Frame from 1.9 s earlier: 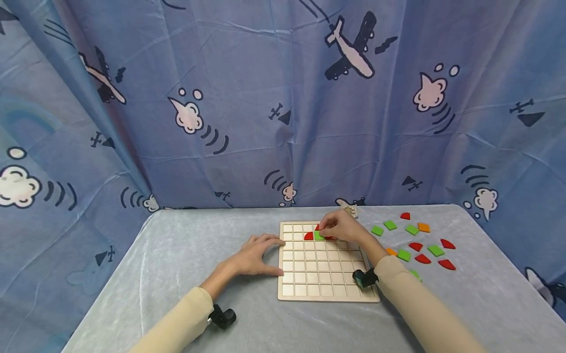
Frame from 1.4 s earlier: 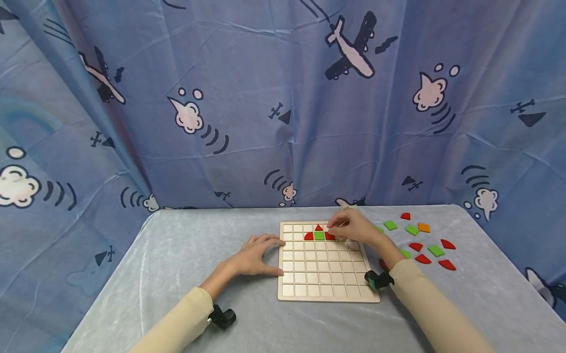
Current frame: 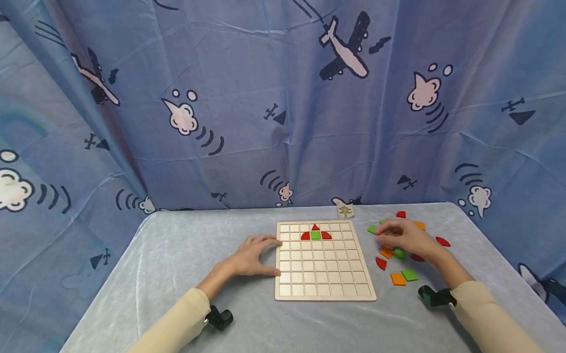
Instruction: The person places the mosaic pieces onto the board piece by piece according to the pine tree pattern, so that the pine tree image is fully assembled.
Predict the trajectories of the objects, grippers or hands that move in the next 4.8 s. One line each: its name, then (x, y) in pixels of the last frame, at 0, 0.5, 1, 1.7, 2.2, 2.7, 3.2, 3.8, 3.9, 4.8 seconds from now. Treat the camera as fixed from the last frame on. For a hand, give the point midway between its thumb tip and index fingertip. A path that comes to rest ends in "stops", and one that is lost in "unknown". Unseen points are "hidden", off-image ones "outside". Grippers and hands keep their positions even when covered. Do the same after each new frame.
orange square tile: (386, 253) (386, 253) (386, 253) (386, 252) (385, 251) (382, 245) (373, 248) (363, 244) (361, 243) (341, 244)
right hand: (385, 237) (392, 242) (393, 251) (393, 252) (392, 249) (389, 241) (379, 242) (369, 237) (367, 237) (347, 239)

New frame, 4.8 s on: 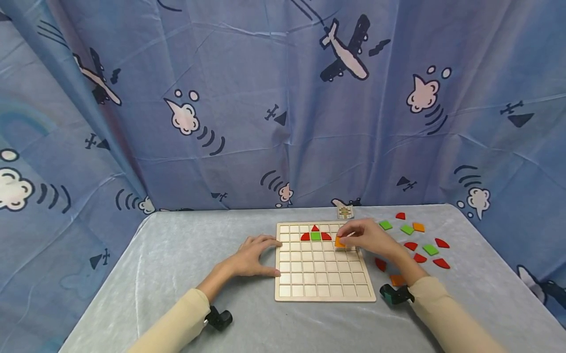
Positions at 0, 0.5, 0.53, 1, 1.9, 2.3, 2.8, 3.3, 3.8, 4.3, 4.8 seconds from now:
orange square tile: (341, 243) (321, 245) (321, 245) (318, 244) stops
right hand: (347, 238) (331, 240) (330, 240) (326, 240) (328, 240) (346, 238) (370, 240) (393, 243) (402, 251) stops

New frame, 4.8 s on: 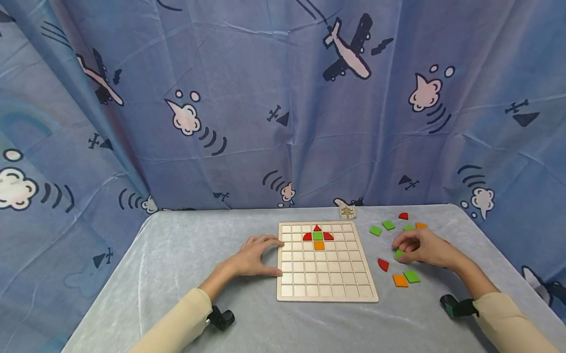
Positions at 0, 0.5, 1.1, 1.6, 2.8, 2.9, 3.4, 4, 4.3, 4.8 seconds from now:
green square tile: (401, 255) (392, 247) (372, 241) (358, 241) (321, 242) (318, 243) (311, 245) (309, 246) stops
right hand: (403, 254) (398, 246) (380, 239) (365, 237) (330, 238) (327, 238) (320, 241) (318, 242) (317, 243) (316, 249)

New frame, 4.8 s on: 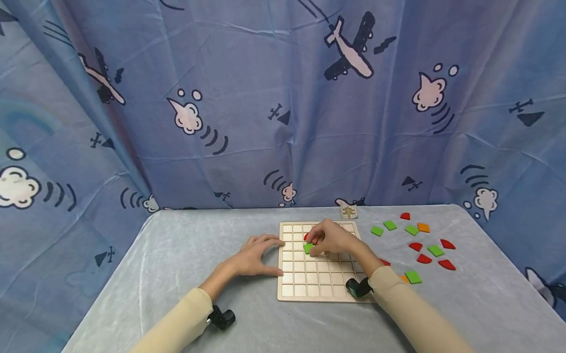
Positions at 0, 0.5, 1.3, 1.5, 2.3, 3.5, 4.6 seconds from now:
right hand: (318, 248) (318, 248) (318, 245) (319, 245) (324, 245) (369, 235) (412, 266)

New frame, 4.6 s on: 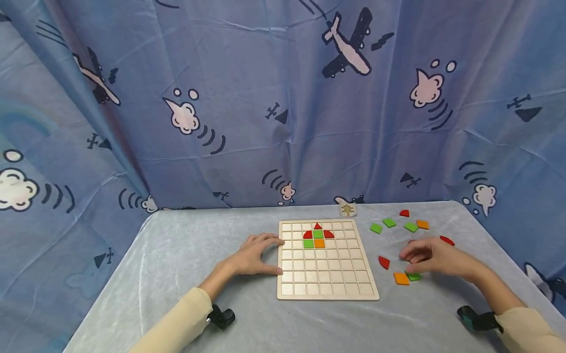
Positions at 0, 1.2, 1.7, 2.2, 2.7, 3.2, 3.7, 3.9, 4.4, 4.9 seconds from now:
green square tile: (414, 277) (413, 275) (392, 253) (371, 244) (357, 243) (338, 243) (333, 245) stops
right hand: (411, 263) (416, 273) (400, 253) (379, 239) (363, 239) (347, 238) (341, 240) (340, 240) (340, 240) (354, 237)

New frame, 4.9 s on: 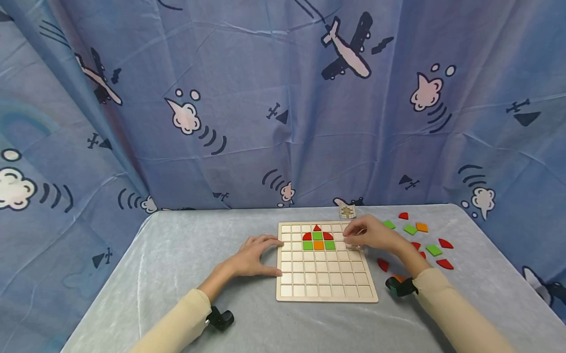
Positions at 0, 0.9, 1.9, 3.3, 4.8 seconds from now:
red quarter-circle tile: (383, 265) (383, 265) (382, 264) (375, 255) (331, 247)
right hand: (354, 238) (387, 256) (391, 265) (384, 254) (338, 242)

